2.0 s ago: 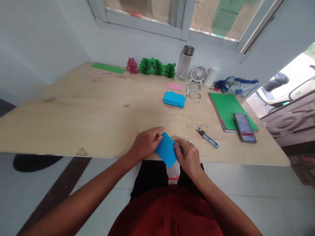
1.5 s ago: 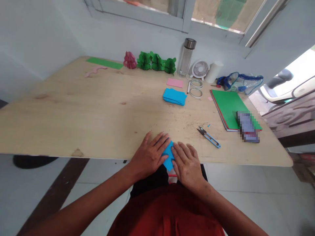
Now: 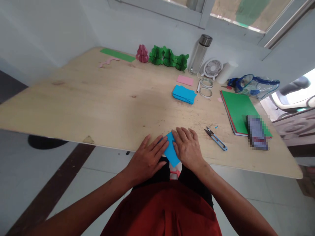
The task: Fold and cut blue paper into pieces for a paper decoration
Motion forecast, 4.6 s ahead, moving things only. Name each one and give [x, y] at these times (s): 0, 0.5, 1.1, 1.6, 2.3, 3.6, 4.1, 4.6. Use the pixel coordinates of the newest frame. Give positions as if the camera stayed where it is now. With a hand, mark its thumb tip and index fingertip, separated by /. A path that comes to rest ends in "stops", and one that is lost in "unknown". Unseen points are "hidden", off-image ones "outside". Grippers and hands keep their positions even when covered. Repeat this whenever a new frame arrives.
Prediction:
folded blue paper: [171, 149] [172, 152] [170, 149] [170, 150] [172, 149] [178, 135] [178, 137] [178, 138]
blue-handled thread snips: [216, 139] [216, 139] [216, 139] [216, 139] [216, 139] [197, 153] [194, 156] [194, 158]
left hand: [166, 161]/[170, 145] [176, 157]/[176, 135] [164, 168]/[164, 144] [164, 167]/[165, 146] [169, 164]/[173, 153] [176, 144]/[178, 141] [177, 145]/[179, 143] [176, 146]/[178, 144]
right hand: [174, 143]/[172, 132] [174, 142]/[172, 133] [174, 142]/[171, 132] [170, 148]/[163, 137] [186, 141]/[184, 130] [203, 153]/[198, 157] [197, 157]/[193, 157] [197, 159]/[193, 159]

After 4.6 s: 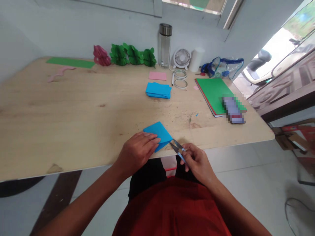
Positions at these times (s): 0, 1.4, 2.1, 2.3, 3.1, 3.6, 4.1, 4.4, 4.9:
folded blue paper: [158, 136] [163, 140] [163, 141] [163, 141] [165, 146] [165, 149] [167, 155] stops
blue-handled thread snips: [180, 150] [179, 156] [179, 158] [178, 158] [179, 156] [177, 154] [179, 157] [178, 155] [180, 153]
left hand: [157, 145]/[160, 142] [165, 150]/[167, 133] [168, 153]/[166, 133] [168, 153]/[167, 134] [167, 159]/[169, 138] [167, 164]/[171, 142] [166, 166]/[172, 145] [164, 167]/[173, 146] [163, 167]/[173, 147]
right hand: [181, 151]/[179, 151] [181, 165]/[179, 148] [178, 161]/[177, 148] [178, 161]/[176, 148] [179, 162]/[179, 148] [177, 160]/[176, 147] [180, 164]/[179, 150] [180, 162]/[179, 148] [180, 158]/[180, 146]

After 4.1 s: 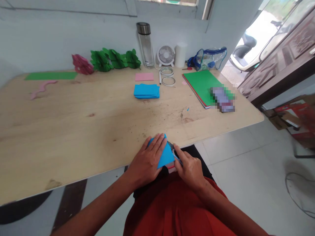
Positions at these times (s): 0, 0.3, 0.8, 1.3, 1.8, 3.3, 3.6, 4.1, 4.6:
folded blue paper: [163, 152] [164, 152] [163, 153] [163, 153] [163, 153] [159, 126] [159, 129] [158, 129] [158, 127]
blue-handled thread snips: [174, 151] [174, 150] [176, 148] [174, 147] [173, 144] [185, 120] stops
left hand: [163, 163]/[167, 141] [162, 163]/[167, 143] [161, 164]/[168, 143] [159, 164]/[169, 144] [160, 166]/[169, 144] [166, 132]/[160, 126] [164, 130]/[160, 128] [142, 130]/[141, 133] [164, 138]/[160, 126]
right hand: [177, 158]/[174, 145] [176, 156]/[174, 143] [176, 153]/[175, 141] [174, 151]/[172, 139] [172, 149]/[172, 137] [185, 123]/[184, 116] stops

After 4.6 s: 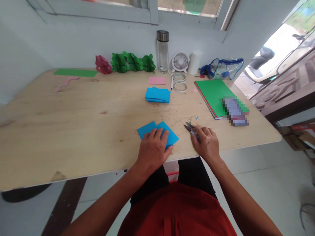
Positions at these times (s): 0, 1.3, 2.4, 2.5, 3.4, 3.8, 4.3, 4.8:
folded blue paper: [165, 134] [171, 131] [165, 125] [165, 126] [164, 129] [163, 142] [164, 143] [167, 145]
blue-handled thread snips: [193, 131] [194, 144] [178, 156] [178, 155] [180, 157] [185, 154] [185, 156] [187, 158]
left hand: [170, 146]/[168, 133] [163, 142]/[161, 144] [163, 139]/[160, 140] [164, 140]/[161, 141] [168, 142]/[163, 143] [172, 155]/[169, 152] [174, 161]/[174, 141] [167, 155]/[175, 147]
right hand: [193, 134]/[194, 127] [194, 149]/[191, 139] [176, 161]/[175, 157] [175, 160]/[174, 156] [177, 162]/[175, 157] [183, 159]/[181, 152] [184, 162]/[182, 153] [187, 163]/[185, 153]

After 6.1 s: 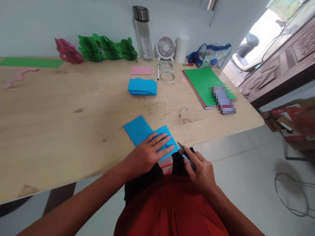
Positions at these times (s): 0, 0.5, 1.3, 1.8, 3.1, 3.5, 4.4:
folded blue paper: [164, 142] [164, 143] [162, 150] [162, 150] [161, 143] [161, 144] [160, 150]
blue-handled thread snips: [186, 155] [183, 152] [177, 153] [179, 146] [185, 153] [185, 153] [183, 156]
left hand: [160, 154]/[174, 148] [160, 156]/[173, 151] [156, 157]/[168, 149] [156, 159]/[169, 150] [159, 152]/[157, 157] [159, 156]/[155, 159] [154, 137]/[151, 142]
right hand: [185, 159]/[183, 147] [184, 157]/[181, 146] [177, 157]/[175, 146] [182, 150]/[180, 141] [187, 159]/[185, 146] [187, 160]/[185, 147] [185, 162]/[182, 148]

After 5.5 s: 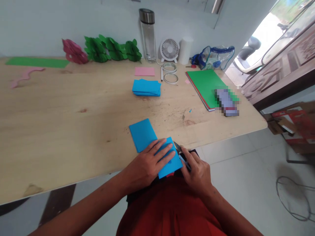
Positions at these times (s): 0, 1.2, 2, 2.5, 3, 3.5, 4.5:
folded blue paper: [167, 157] [168, 162] [151, 134] [143, 133] [142, 126] [142, 118] [148, 124]
blue-handled thread snips: [183, 156] [193, 143] [192, 134] [191, 128] stops
left hand: [162, 164]/[174, 153] [161, 164]/[175, 156] [146, 137]/[150, 135] [131, 138]/[140, 132] [133, 123]/[131, 128] [116, 109]/[121, 115] [143, 121]/[137, 128]
right hand: [183, 160]/[181, 148] [192, 148]/[192, 138] [176, 133]/[175, 122] [162, 138]/[155, 137] [166, 137]/[160, 138] [175, 136]/[171, 137] [167, 138]/[162, 139]

